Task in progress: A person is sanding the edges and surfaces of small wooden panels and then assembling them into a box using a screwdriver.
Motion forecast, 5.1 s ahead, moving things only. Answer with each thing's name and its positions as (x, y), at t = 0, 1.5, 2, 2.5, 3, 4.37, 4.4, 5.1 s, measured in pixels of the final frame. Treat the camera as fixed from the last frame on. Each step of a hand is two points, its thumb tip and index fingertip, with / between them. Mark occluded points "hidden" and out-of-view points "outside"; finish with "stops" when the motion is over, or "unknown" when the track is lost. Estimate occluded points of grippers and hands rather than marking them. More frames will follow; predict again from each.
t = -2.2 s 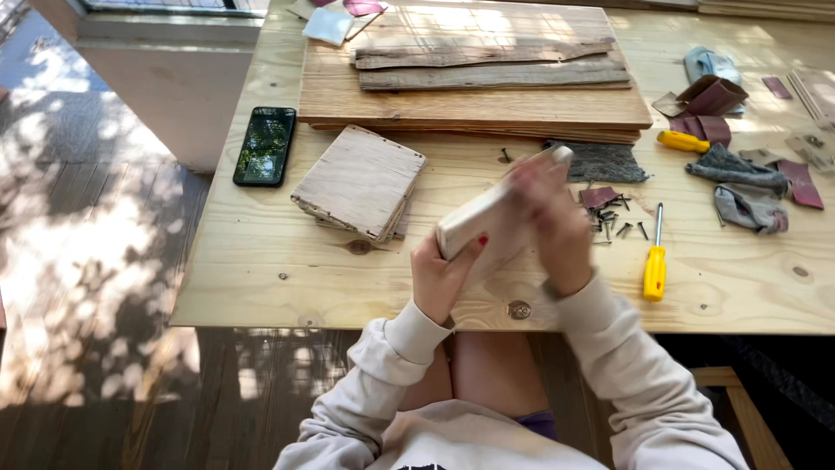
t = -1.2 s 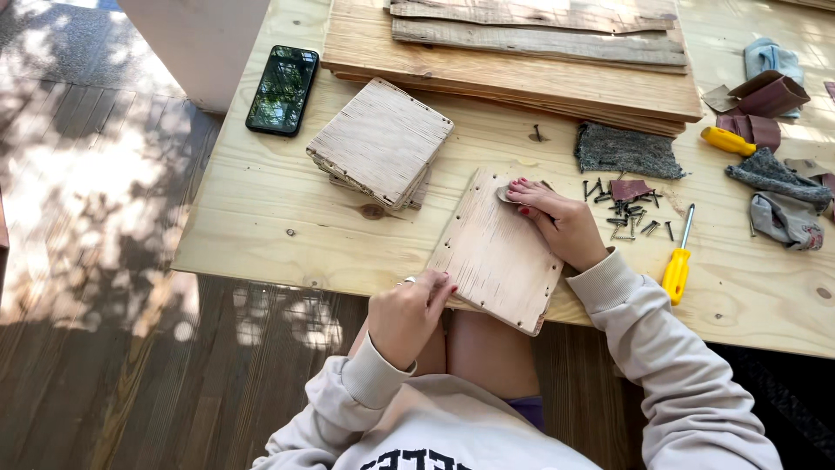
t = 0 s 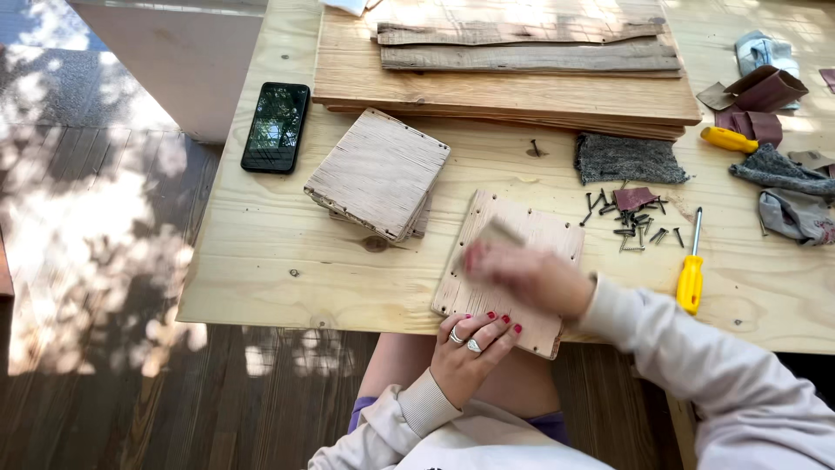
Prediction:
light plywood panel with drilled holes: (509, 272) (509, 270) (505, 268) (505, 266) (504, 266) (575, 140) (576, 141) (563, 140)
maroon sandpaper piece with tan back: (500, 236) (551, 226) (476, 193) (541, 286) (553, 324) (637, 77) (643, 78) (637, 73)
left hand: (505, 334)/(518, 330) (516, 335)/(520, 334) (511, 334)/(517, 332) (509, 333)/(516, 331) (502, 334)/(494, 312) (555, 180)/(581, 119) (555, 181)/(582, 120) (544, 181)/(562, 128)
right hand: (495, 265)/(475, 263) (556, 233)/(548, 230) (478, 195)/(473, 193) (540, 321)/(530, 318) (551, 350)/(535, 347) (657, 84)/(660, 77) (650, 86)/(648, 76) (622, 111)/(598, 105)

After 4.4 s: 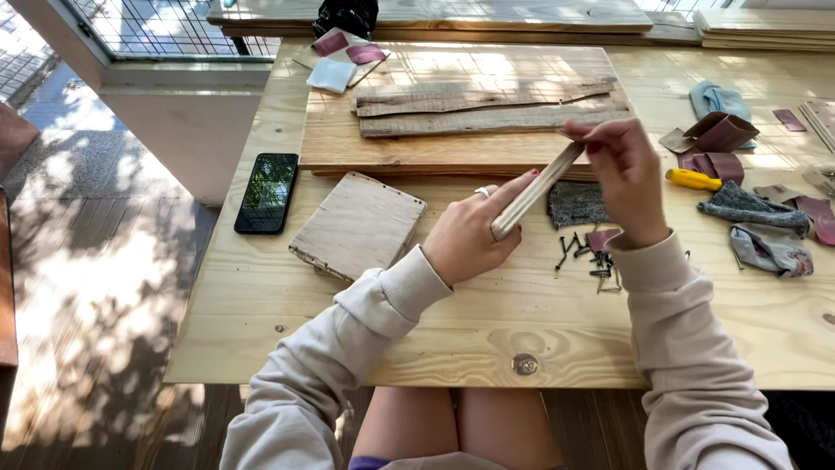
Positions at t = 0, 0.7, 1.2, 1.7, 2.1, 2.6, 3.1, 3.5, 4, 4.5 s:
light plywood panel with drilled holes: (536, 191) (528, 186) (539, 178) (528, 198) (521, 190) (505, 138) (517, 100) (504, 113) stops
maroon sandpaper piece with tan back: (579, 136) (568, 132) (513, 190) (570, 142) (585, 155) (621, 157) (645, 154) (621, 161) (596, 152) (596, 161)
left hand: (516, 228)/(532, 173) (508, 228)/(518, 180) (509, 229)/(504, 212) (509, 236)/(519, 194) (500, 220)/(510, 178) (442, 108)/(436, 123) (465, 92)/(466, 111) (481, 119)/(474, 121) (379, 216)/(385, 198) (337, 239)/(306, 232)
right hand: (587, 141)/(585, 134) (559, 165)/(541, 160) (519, 204)/(502, 201) (553, 174)/(535, 174) (598, 153)/(590, 159) (631, 148)/(623, 156) (663, 147)/(646, 162) (640, 144)/(633, 145) (605, 161)/(606, 151) (586, 172)/(584, 163)

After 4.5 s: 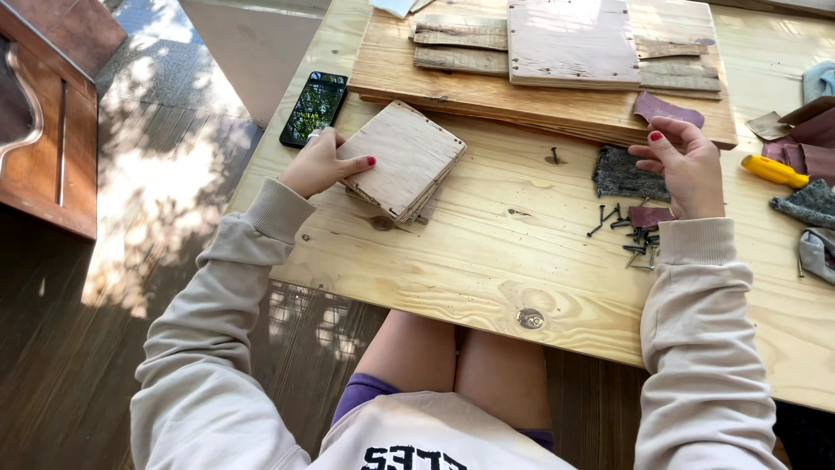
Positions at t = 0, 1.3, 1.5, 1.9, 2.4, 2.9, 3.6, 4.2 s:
plywood panel with rough, holed edges: (401, 155) (362, 249) (399, 252) (435, 218) (436, 211) (450, 205) (439, 201) (502, 252)
plywood panel with green-stained edge: hidden (468, 160) (562, 142) (590, 178) (571, 200) (569, 209) (562, 213) (639, 185)
left hand: (375, 161)/(347, 150) (309, 248)/(305, 239) (360, 238)/(362, 218) (418, 197)/(425, 172) (426, 191)/(435, 166) (437, 200)/(449, 176) (424, 205)/(429, 172) (482, 296)/(511, 287)
right hand: (651, 133)/(652, 122) (520, 150)/(524, 142) (609, 176)/(627, 160) (608, 228)/(629, 207) (573, 250)/(585, 245) (568, 256)/(570, 244) (566, 254)/(575, 235) (640, 223)/(666, 206)

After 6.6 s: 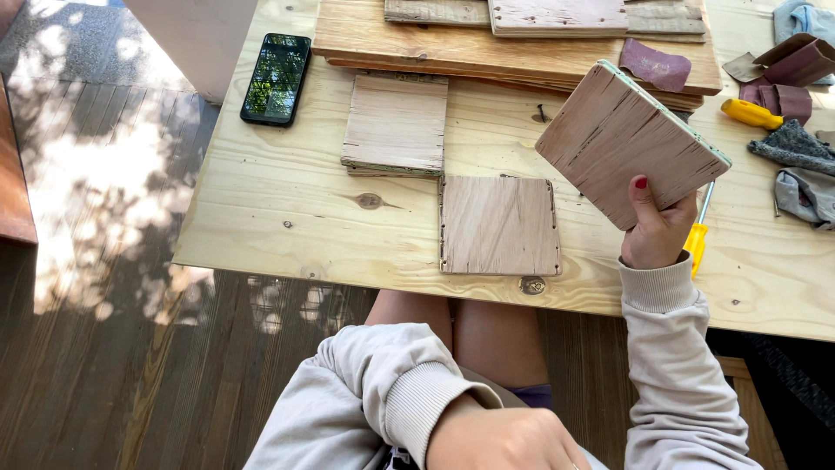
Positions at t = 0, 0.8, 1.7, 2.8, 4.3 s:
plywood panel with rough, holed edges: (500, 225) (502, 240) (656, 235) (585, 236) (593, 186)
plywood panel with green-stained edge: (631, 145) (444, 171) (505, 222) (486, 150) (530, 174)
left hand: outside (411, 182)/(400, 164) (487, 260)/(509, 243) (469, 199)/(498, 191) (496, 247)/(526, 184)
right hand: (636, 177)/(667, 159) (518, 304)/(500, 196) (598, 271)/(598, 196) (603, 190)/(597, 198) (603, 133)/(597, 163)

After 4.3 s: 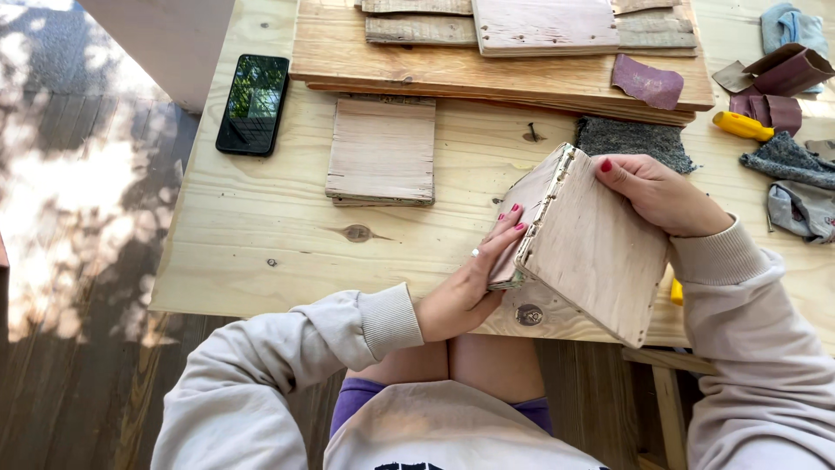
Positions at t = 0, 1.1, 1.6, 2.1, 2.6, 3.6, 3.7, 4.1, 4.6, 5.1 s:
plywood panel with rough, holed edges: (596, 245) (622, 238) (616, 229) (629, 230) (618, 216) (611, 177) (609, 176) (627, 177) (617, 172) (617, 173)
plywood panel with green-stained edge: (526, 215) (521, 220) (524, 222) (504, 182) (559, 158) (502, 188) (504, 187) (501, 202) (499, 203) (504, 208)
left hand: (492, 289)/(523, 230) (518, 301)/(517, 214) (522, 301)/(518, 217) (478, 206)/(472, 175) (507, 209)/(540, 130) (517, 268)/(493, 160) (476, 183)/(494, 119) (554, 90)/(553, 143) (539, 90)/(518, 118) (529, 85)/(507, 123)
right hand: (599, 164)/(592, 193) (574, 167)/(586, 189) (579, 155)/(609, 179) (626, 151)/(640, 182) (635, 122)/(659, 165) (570, 93)/(620, 125) (568, 94)/(590, 130) (576, 100)/(582, 122) (566, 90)/(576, 112) (564, 88)/(614, 112)

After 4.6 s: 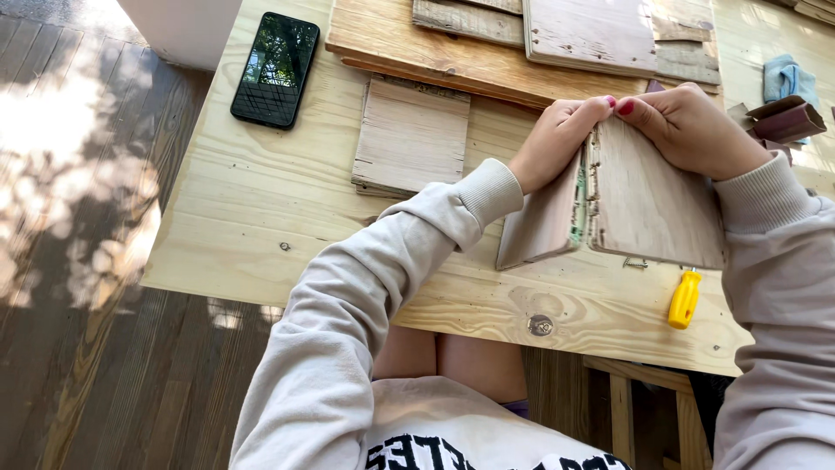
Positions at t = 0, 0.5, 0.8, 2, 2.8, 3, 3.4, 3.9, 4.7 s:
plywood panel with rough, holed edges: (655, 193) (659, 194) (659, 189) (622, 213) (617, 223) (625, 217) (623, 216) (617, 219) (632, 220)
plywood panel with green-stained edge: (544, 209) (549, 215) (548, 214) (532, 124) (533, 132) (531, 129) (528, 127) (529, 126) (539, 126)
left hand: (609, 101)/(581, 125) (602, 94)/(567, 129) (603, 95)/(568, 128) (631, 207)/(613, 185) (587, 230)/(582, 202) (576, 241)/(584, 203) (582, 241)/(574, 203) (578, 235)/(577, 205) (585, 232)/(628, 226)
right hand: (621, 105)/(621, 127) (621, 102)/(665, 134) (616, 100)/(646, 134) (661, 200)/(651, 179) (626, 230)/(619, 211) (629, 226)/(619, 211) (645, 216)/(624, 211) (631, 221)/(615, 213) (730, 206)/(721, 205)

